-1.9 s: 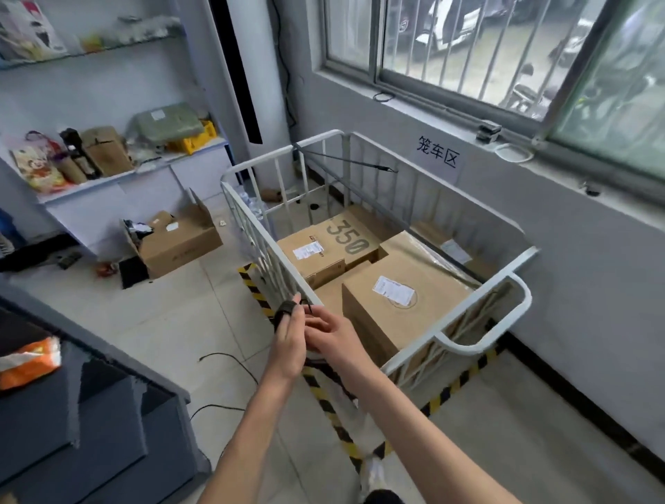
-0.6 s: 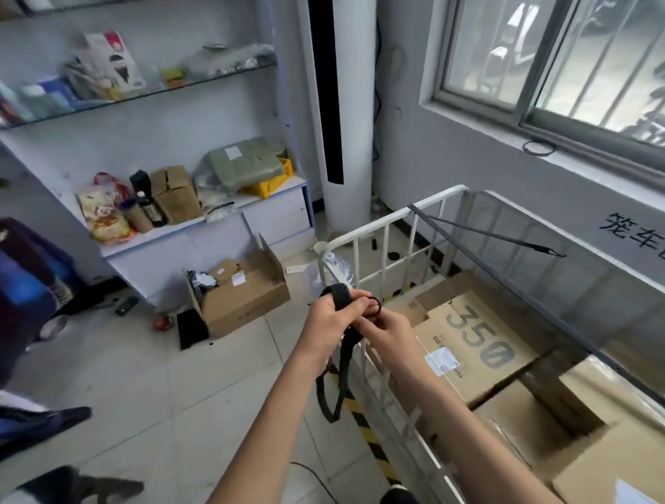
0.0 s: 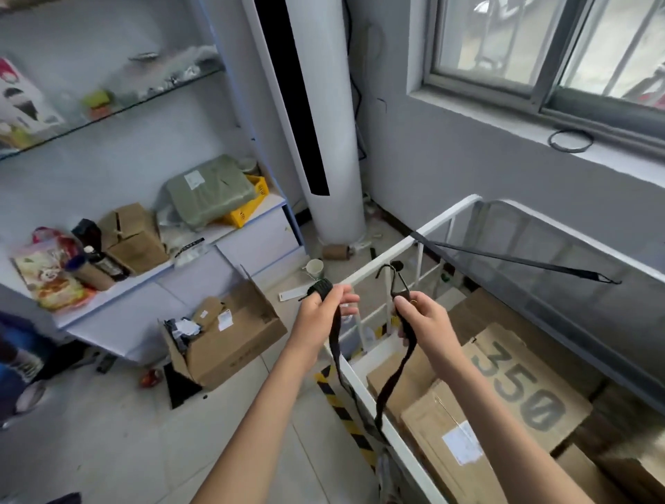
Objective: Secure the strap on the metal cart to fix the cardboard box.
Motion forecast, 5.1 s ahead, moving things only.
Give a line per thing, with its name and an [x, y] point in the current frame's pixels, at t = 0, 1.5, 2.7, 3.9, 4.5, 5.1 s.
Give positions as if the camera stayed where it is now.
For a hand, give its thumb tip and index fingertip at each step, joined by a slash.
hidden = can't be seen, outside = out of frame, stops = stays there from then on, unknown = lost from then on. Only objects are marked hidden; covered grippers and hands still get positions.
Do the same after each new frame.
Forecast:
black elastic strap with hooks: [381, 403] [394, 313] outside hidden hidden hidden
left hand: [340, 285]/[352, 289] [386, 316]/[396, 319] outside unknown
right hand: [396, 299]/[395, 310] [393, 281]/[392, 287] outside unknown

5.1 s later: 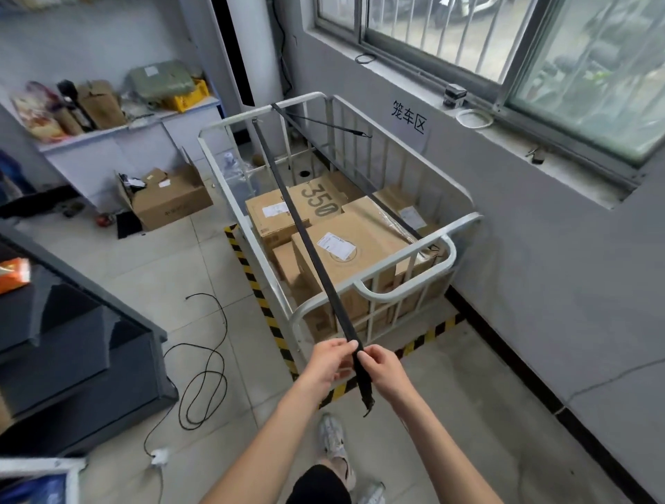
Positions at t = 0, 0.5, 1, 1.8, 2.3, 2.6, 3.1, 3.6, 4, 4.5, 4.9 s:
black elastic strap with hooks: [315, 260] [326, 230] [321, 209] [324, 180] [317, 194] [315, 193] [319, 195] [318, 196] [314, 191] [313, 191] [306, 211]
left hand: [356, 343]/[358, 345] [374, 320]/[375, 320] [357, 276]/[357, 278] [363, 250]/[361, 258] [350, 262]/[352, 256] [347, 255]/[349, 249] [356, 256]/[358, 248] [353, 251]/[357, 246] [348, 246]/[352, 241] [345, 251]/[350, 245] [344, 252]/[349, 243]
right hand: [357, 353]/[356, 363] [377, 325]/[373, 329] [377, 277]/[365, 275] [360, 239]/[355, 243] [352, 251]/[349, 258] [347, 257]/[344, 267] [348, 271]/[346, 278] [349, 275]/[345, 283] [349, 280]/[346, 290] [354, 286]/[347, 300] [352, 291]/[349, 304]

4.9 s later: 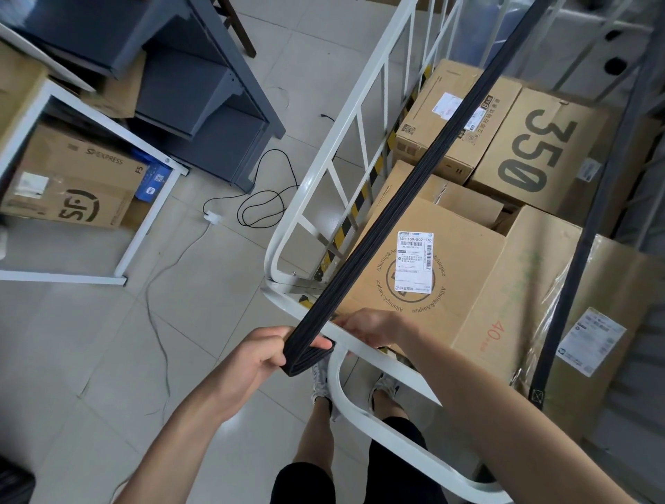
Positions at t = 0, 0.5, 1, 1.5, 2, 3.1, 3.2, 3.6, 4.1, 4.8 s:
black elastic strap with hooks: [405, 194] [405, 195] [405, 198] [414, 200] [415, 197] [383, 201] [380, 198] [316, 256] [343, 220] [415, 176]
left hand: [281, 361]/[327, 345] [281, 360]/[328, 343] [285, 360]/[331, 344] [293, 361]/[336, 347] [302, 361]/[343, 347] [317, 319]/[306, 325] [326, 306]/[321, 321] [394, 215]/[391, 233] [445, 40]/[461, 43] [320, 182]/[316, 168]
right hand: [347, 334]/[331, 336] [340, 326]/[328, 336] [354, 308]/[334, 327] [349, 292]/[333, 308] [358, 293]/[339, 317] [380, 263]/[384, 257] [375, 252]/[377, 247] [395, 159]/[400, 142] [387, 67]/[375, 61] [376, 122]/[366, 129]

